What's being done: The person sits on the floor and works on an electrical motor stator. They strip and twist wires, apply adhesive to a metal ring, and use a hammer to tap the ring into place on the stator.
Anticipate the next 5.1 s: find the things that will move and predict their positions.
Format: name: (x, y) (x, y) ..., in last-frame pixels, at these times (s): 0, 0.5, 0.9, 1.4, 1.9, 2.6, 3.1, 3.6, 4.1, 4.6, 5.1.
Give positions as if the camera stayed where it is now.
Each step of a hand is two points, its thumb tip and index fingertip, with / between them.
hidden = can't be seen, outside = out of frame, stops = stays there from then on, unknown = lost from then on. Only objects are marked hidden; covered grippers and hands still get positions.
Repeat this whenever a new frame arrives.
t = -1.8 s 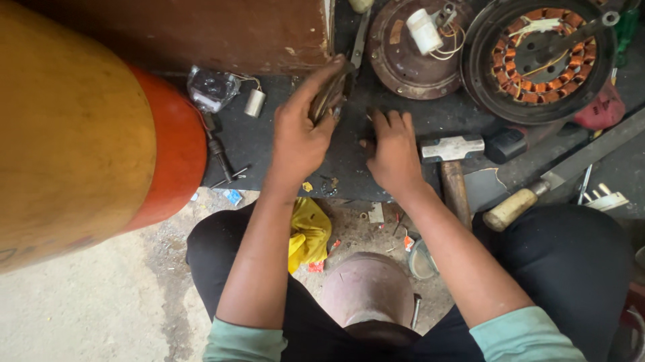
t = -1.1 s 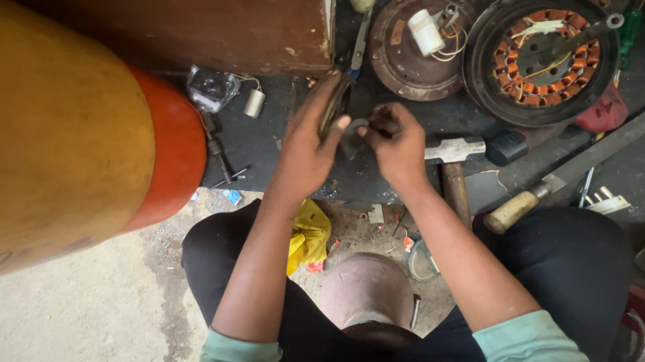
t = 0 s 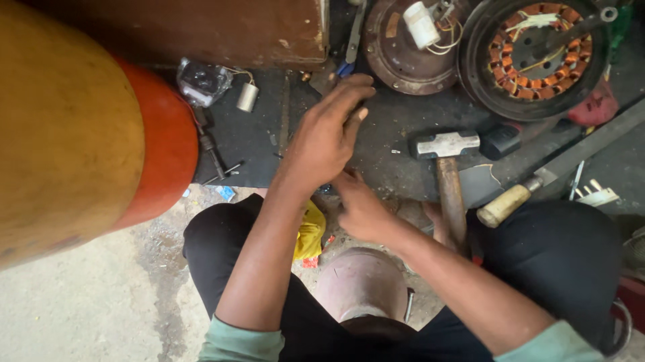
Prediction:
small dark sandpaper piece: hidden hidden hidden hidden hidden (338, 182) (336, 186) (366, 140) (363, 138) (352, 162) (342, 183)
left hand: (364, 116)/(373, 91) (333, 114)/(347, 89) (345, 118)/(361, 93) (357, 118)/(373, 93) (360, 116)/(373, 92) (352, 124)/(355, 74) (339, 127)/(366, 97) (343, 120)/(361, 92) (345, 118)/(361, 93) (344, 118)/(360, 92) (339, 116)/(358, 89)
right hand: (345, 192)/(323, 158) (353, 173)/(331, 137) (337, 187)/(328, 177) (343, 192)/(324, 167) (332, 184)/(330, 153) (332, 182)/(323, 171) (330, 190)/(322, 159) (367, 151)/(372, 131) (358, 142)/(352, 128) (353, 164)/(344, 140) (343, 188)/(328, 173)

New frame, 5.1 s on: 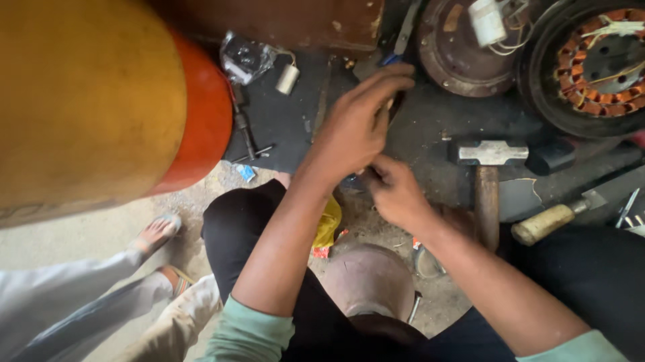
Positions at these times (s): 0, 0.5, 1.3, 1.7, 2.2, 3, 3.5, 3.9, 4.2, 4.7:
dark metal ring: (390, 111) (389, 117) (394, 113) (405, 114) (402, 101) (406, 122) (418, 137) (408, 140) (413, 140) (412, 117)
left hand: (381, 107)/(407, 81) (382, 117)/(417, 85) (392, 112)/(423, 88) (393, 116)/(425, 91) (411, 111)/(425, 68) (387, 119)/(425, 84) (402, 127)/(441, 93) (402, 117)/(442, 83) (405, 119)/(444, 85) (429, 117)/(445, 74)
right hand: (371, 181)/(357, 164) (378, 184)/(362, 149) (387, 186)/(374, 151) (389, 172)/(380, 143) (376, 162)/(375, 141) (356, 196)/(367, 150) (376, 176)/(385, 136) (370, 174)/(383, 139) (367, 174)/(377, 143) (366, 179)/(366, 152)

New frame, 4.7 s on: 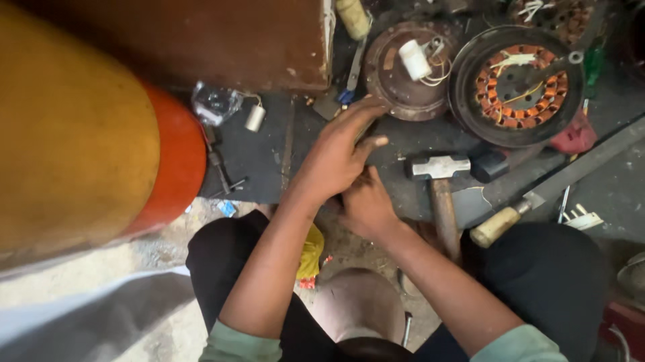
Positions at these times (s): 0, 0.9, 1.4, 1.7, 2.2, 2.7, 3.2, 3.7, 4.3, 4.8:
dark metal ring: (363, 141) (356, 147) (353, 142) (358, 142) (346, 150) (344, 148) (344, 143) (346, 140) (353, 148) (348, 148)
small dark sandpaper piece: hidden hidden hidden hidden hidden hidden hidden (336, 188) (345, 199) (380, 174)
left hand: (377, 140)/(384, 104) (367, 138)/(375, 119) (368, 139)/(370, 114) (365, 150)/(367, 111) (346, 138)/(355, 122) (348, 134)/(355, 119) (350, 132)/(357, 115) (345, 151)/(354, 112) (346, 149)/(366, 119) (352, 141)/(357, 110)
right hand: (336, 200)/(333, 175) (317, 208)/(321, 169) (338, 191)/(338, 169) (329, 200)/(322, 186) (318, 204)/(332, 170) (317, 202)/(321, 190) (320, 202)/(318, 191) (326, 200)/(324, 184) (318, 210)/(319, 187) (362, 186)/(374, 157)

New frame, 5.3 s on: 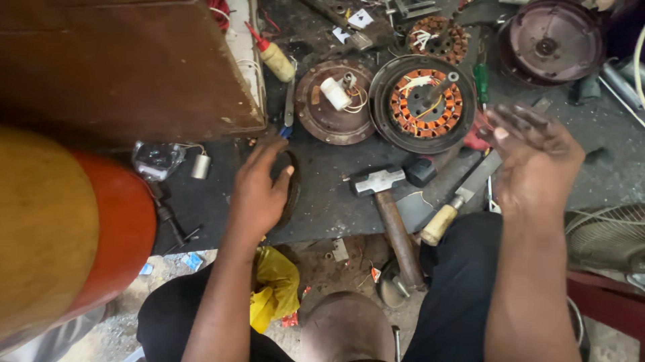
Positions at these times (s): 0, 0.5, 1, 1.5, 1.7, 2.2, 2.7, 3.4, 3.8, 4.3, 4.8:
left hand: (288, 170)/(282, 139) (287, 170)/(280, 140) (286, 172)/(281, 140) (276, 163)/(275, 137) (280, 161)/(276, 138) (261, 149)/(267, 141) (279, 159)/(274, 134) (283, 159)/(273, 136) (287, 161)/(274, 136) (284, 159)/(274, 136) (290, 166)/(276, 136)
right hand: (499, 134)/(513, 113) (532, 115)/(507, 122) unknown

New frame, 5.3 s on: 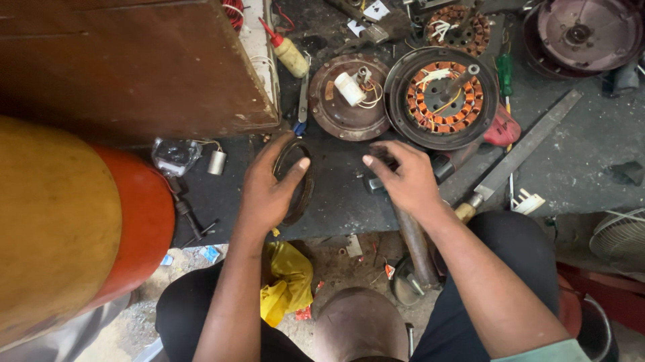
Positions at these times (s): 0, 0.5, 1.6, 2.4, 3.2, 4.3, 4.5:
left hand: (305, 162)/(290, 133) (306, 163)/(290, 133) (306, 164)/(291, 133) (288, 150)/(285, 136) (301, 155)/(287, 133) stops
right hand: (368, 161)/(375, 147) (368, 161)/(374, 148) (368, 160)/(373, 148) (374, 155)/(357, 156) (464, 113)/(397, 119) outside (625, 106)/(618, 96)

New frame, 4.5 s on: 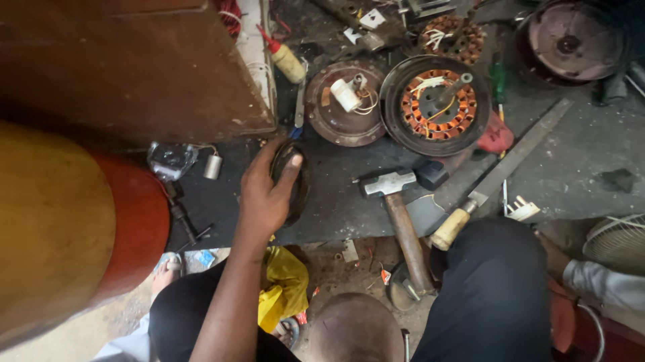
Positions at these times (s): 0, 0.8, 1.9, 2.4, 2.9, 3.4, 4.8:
dark metal ring: (289, 183) (289, 183) (288, 182) (303, 193) (300, 198) (301, 170) (318, 181)
black cloth rag: hidden (431, 233) (394, 215) (403, 215) (398, 218) (403, 220) (403, 217)
left hand: (296, 159)/(282, 138) (295, 158)/(285, 137) (280, 170)/(261, 142) (280, 172)/(275, 150) (279, 208)/(266, 155) (286, 201)/(252, 143) (300, 188)/(276, 144)
right hand: (611, 114)/(604, 104) (403, 243)/(392, 208) (303, 245)/(300, 227) (329, 244)/(324, 231) (315, 255)/(311, 239) (309, 246)/(306, 227) (342, 256)/(328, 232)

